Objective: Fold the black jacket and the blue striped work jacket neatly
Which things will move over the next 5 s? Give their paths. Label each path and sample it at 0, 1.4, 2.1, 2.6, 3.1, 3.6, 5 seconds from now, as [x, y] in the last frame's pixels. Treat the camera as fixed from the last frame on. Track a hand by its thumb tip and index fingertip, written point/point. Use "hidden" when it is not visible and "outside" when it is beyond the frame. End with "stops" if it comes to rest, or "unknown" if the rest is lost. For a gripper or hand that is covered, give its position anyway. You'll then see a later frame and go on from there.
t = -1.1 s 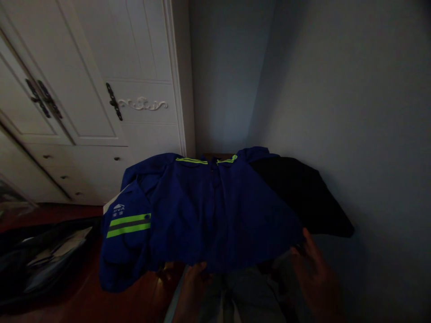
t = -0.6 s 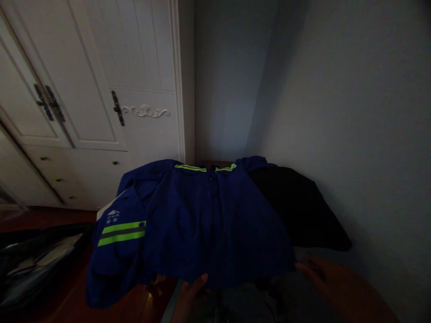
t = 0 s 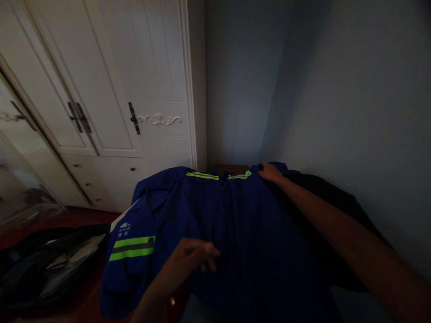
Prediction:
blue work jacket with neon stripes: [229, 229] [231, 227] [232, 225] [234, 222] stops
left hand: [213, 248]/[217, 260] [218, 192]/[217, 191] [221, 187]/[221, 185] stops
right hand: [259, 172]/[261, 169] [259, 169]/[254, 168] [227, 187]/[224, 181] [229, 182]/[231, 178] [226, 184]/[220, 179] [225, 186]/[221, 185] [223, 186]/[220, 185]

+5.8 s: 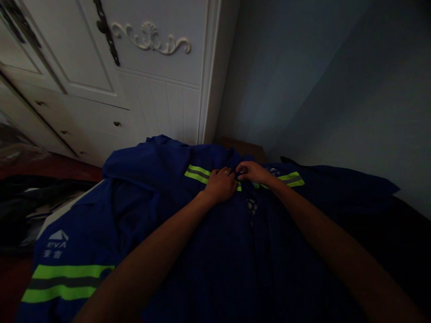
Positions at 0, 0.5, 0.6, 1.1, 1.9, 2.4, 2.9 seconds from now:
blue work jacket with neon stripes: [249, 235] [249, 235] [249, 236] [251, 237] [257, 283] [263, 305] [258, 288]
left hand: [238, 182]/[236, 177] [237, 181]/[236, 174] [236, 181]/[236, 173] [249, 196]/[248, 191] [223, 289]/[220, 257] outside outside/[237, 317]
right hand: [239, 178]/[237, 174] [239, 177]/[237, 173] [240, 176]/[237, 174] [239, 173]/[238, 170] [257, 240]/[239, 243] [268, 274]/[266, 278] [288, 302]/[277, 290]

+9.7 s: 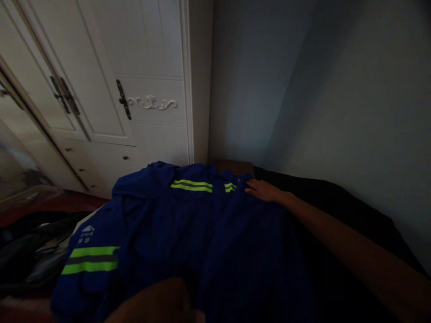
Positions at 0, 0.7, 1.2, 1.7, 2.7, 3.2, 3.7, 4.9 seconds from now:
blue work jacket with neon stripes: [217, 240] [219, 233] [220, 233] [219, 231] [213, 236] [213, 238] [203, 243] [214, 245]
right hand: [245, 190]/[244, 184] [271, 196]/[276, 201] [277, 198]/[282, 206] [280, 202]/[276, 202] [197, 212]/[198, 198] [197, 212]/[198, 200] [208, 195]/[207, 193] outside/[222, 314]

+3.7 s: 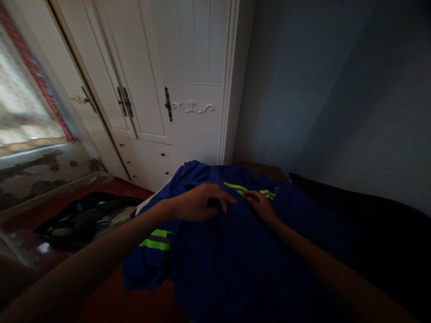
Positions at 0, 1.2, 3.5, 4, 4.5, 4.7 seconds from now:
blue work jacket with neon stripes: [249, 242] [253, 247] [257, 261] stops
left hand: [219, 212]/[238, 206] [186, 193]/[190, 191] [201, 203]/[202, 197] stops
right hand: [247, 197]/[244, 195] outside/[272, 316] outside outside outside outside

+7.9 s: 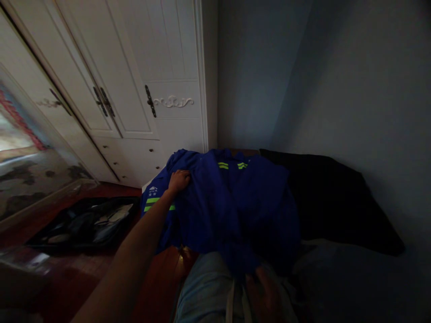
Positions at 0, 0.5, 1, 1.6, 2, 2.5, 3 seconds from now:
blue work jacket with neon stripes: [236, 205] [236, 207] [234, 200] [231, 196] [232, 194] [233, 190] [232, 187]
left hand: [189, 177]/[193, 174] [188, 166]/[190, 169] [207, 151]/[203, 153] [214, 151]/[209, 155] [223, 152]/[221, 148] [221, 148]/[220, 151] [219, 144]/[215, 150]
right hand: [251, 277]/[252, 272] [263, 250]/[267, 271] [244, 154]/[241, 153] [241, 154]/[242, 156] [244, 149]/[241, 145] [238, 146]/[240, 151] [242, 141]/[243, 143]

